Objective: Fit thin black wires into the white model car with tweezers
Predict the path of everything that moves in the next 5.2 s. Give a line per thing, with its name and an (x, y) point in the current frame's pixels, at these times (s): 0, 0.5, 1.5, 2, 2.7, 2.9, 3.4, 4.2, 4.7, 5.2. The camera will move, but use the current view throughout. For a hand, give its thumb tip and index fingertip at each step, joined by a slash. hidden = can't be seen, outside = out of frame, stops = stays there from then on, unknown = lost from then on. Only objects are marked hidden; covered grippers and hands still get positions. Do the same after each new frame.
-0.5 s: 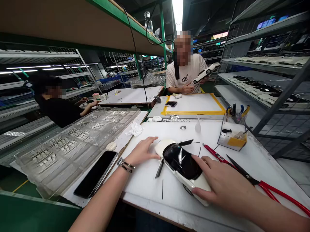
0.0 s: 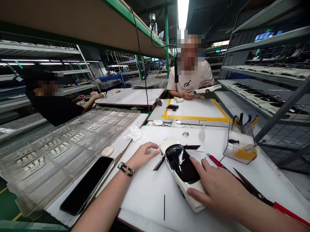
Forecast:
white model car: (182, 169) (182, 169) (184, 170) (180, 175) (179, 174) (179, 174) (183, 175) (180, 177) stops
black metal tweezers: (246, 186) (246, 186) (228, 193) (252, 228) (212, 201) (213, 205) outside (204, 149) (187, 131) (187, 129)
left hand: (159, 153)/(159, 150) (162, 150)/(163, 143) (162, 191)/(163, 161) (164, 193)/(163, 165) (163, 185)/(164, 164) (163, 180)/(162, 163) (190, 178)/(196, 182) (190, 188)/(192, 193) (190, 193)/(191, 196) (191, 194)/(191, 196)
right hand: (190, 186)/(190, 161) (194, 197)/(188, 163) (244, 218)/(235, 213) (248, 219)/(246, 220) (212, 190)/(225, 203) (216, 198)/(229, 208) (227, 215)/outside (197, 147)/(199, 145) (187, 130)/(189, 131) (185, 125)/(188, 127)

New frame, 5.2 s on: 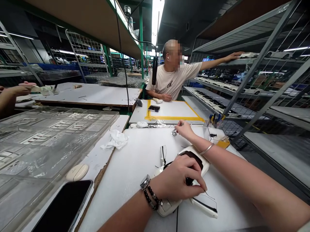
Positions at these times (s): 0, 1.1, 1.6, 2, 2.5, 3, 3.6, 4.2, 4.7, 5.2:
white model car: (181, 178) (181, 178) (181, 178) (181, 179) (181, 179) (184, 178) (194, 173) stops
black metal tweezers: (178, 128) (178, 128) (177, 129) (177, 129) (177, 128) (194, 133) (260, 198) (260, 203) (257, 201) (257, 203)
thin black wire: (209, 196) (210, 196) (210, 197) (210, 197) (210, 199) (213, 197) (211, 177) stops
left hand: (205, 190)/(206, 192) (205, 190)/(207, 193) (205, 191)/(207, 194) (205, 191)/(207, 194) (207, 192)/(208, 195) (209, 191)/(210, 193) (209, 175)/(211, 177) (212, 179)/(214, 178) stops
right hand: (174, 125)/(176, 127) (174, 125)/(175, 127) (174, 124)/(176, 127) (174, 124)/(176, 127) (174, 124)/(175, 126) (184, 129)/(189, 131) (261, 196)/(268, 200) (261, 200)/(269, 204) (257, 198)/(265, 204) (255, 200)/(262, 206)

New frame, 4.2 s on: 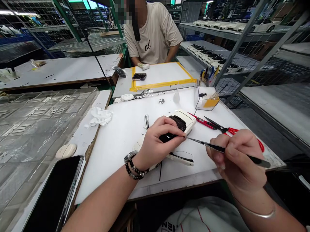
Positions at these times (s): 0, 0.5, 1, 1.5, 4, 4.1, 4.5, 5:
black metal tweezers: (228, 151) (225, 150) (225, 152) (230, 157) hidden (232, 154) (230, 157) (241, 154)
thin black wire: (186, 138) (186, 138) (185, 138) (185, 138) (186, 140) (185, 140) (183, 140) (180, 144)
left hand: (185, 138)/(187, 137) (186, 139)/(186, 137) (185, 139)/(185, 138) (184, 139)/(181, 138) (184, 142)/(184, 140) (179, 138)/(181, 139) (179, 141)/(184, 136) (178, 145)/(183, 146)
right hand: (228, 150)/(236, 151) (226, 148)/(232, 152) (224, 149)/(229, 154) (223, 158)/(235, 155) unknown

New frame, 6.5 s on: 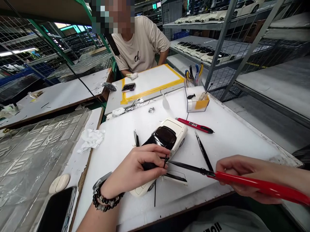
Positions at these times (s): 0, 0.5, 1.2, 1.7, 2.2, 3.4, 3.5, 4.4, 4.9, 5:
white model car: (159, 151) (160, 150) (158, 151) (154, 156) (146, 169) (142, 170) (143, 169) (144, 165) (150, 158) (151, 158)
red-handled scissors: (235, 180) (228, 180) (233, 142) (237, 142) (241, 143) stops
small translucent glue bottle: (166, 104) (166, 104) (166, 104) hidden hidden (183, 146) (183, 145) (168, 106) (167, 104) (167, 104)
thin black wire: (166, 161) (165, 163) (159, 199) stops
left hand: (166, 171)/(166, 175) (165, 172)/(167, 175) (168, 194)/(164, 198) (170, 189)/(155, 191) (142, 138)/(153, 173) (144, 139)/(153, 173) (144, 139)/(153, 173) (156, 158)/(157, 183) (160, 181)/(156, 188) (161, 183)/(155, 189)
right hand: (226, 185)/(227, 187) (222, 182)/(216, 182) (221, 137)/(217, 131) unknown

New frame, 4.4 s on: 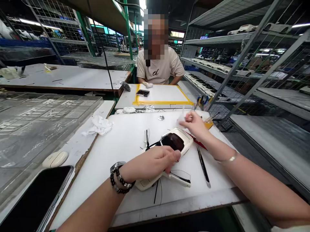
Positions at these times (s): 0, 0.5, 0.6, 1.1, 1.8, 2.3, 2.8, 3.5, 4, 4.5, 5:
white model car: (165, 155) (171, 150) (172, 150) (176, 148) (174, 148) (173, 148) (173, 148) (169, 148) stops
left hand: (181, 150)/(169, 174) (183, 166)/(170, 177) (183, 169)/(169, 177) (181, 174)/(169, 179) (177, 212)/(167, 180) (172, 213)/(167, 181) (176, 213)/(167, 182) (180, 184)/(172, 166) (182, 184)/(171, 167) (181, 181)/(171, 167) (181, 181)/(172, 166)
right hand: (181, 121)/(188, 118) (186, 123)/(184, 118) (197, 133)/(193, 131) (211, 166)/(204, 169) (197, 159)/(201, 162) (197, 159)/(201, 162) (197, 159)/(201, 161) (192, 164)/(197, 165) (193, 164)/(198, 166) (192, 165)/(197, 167) (192, 164)/(195, 167)

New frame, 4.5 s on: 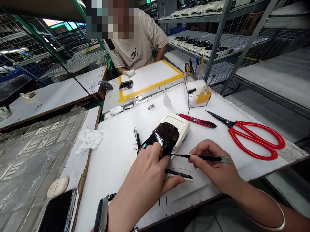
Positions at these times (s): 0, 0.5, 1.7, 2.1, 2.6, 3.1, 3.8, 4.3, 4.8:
white model car: (161, 144) (161, 145) (159, 155) (160, 148) (157, 151) (150, 163) (153, 160) (155, 159) (162, 149)
black metal tweezers: (202, 157) (201, 158) hidden (226, 80) (227, 66) hidden hidden hidden hidden
thin black stick: hidden hidden hidden hidden (201, 81) (198, 136) (173, 153) (177, 155) (248, 80)
left hand: (182, 180)/(169, 163) (181, 179)/(170, 162) (169, 171)/(167, 164) (156, 153)/(155, 155) (154, 152)/(151, 156) (137, 138)/(140, 142) (140, 139)/(141, 142) (174, 183)/(167, 139) (171, 156)/(168, 133)

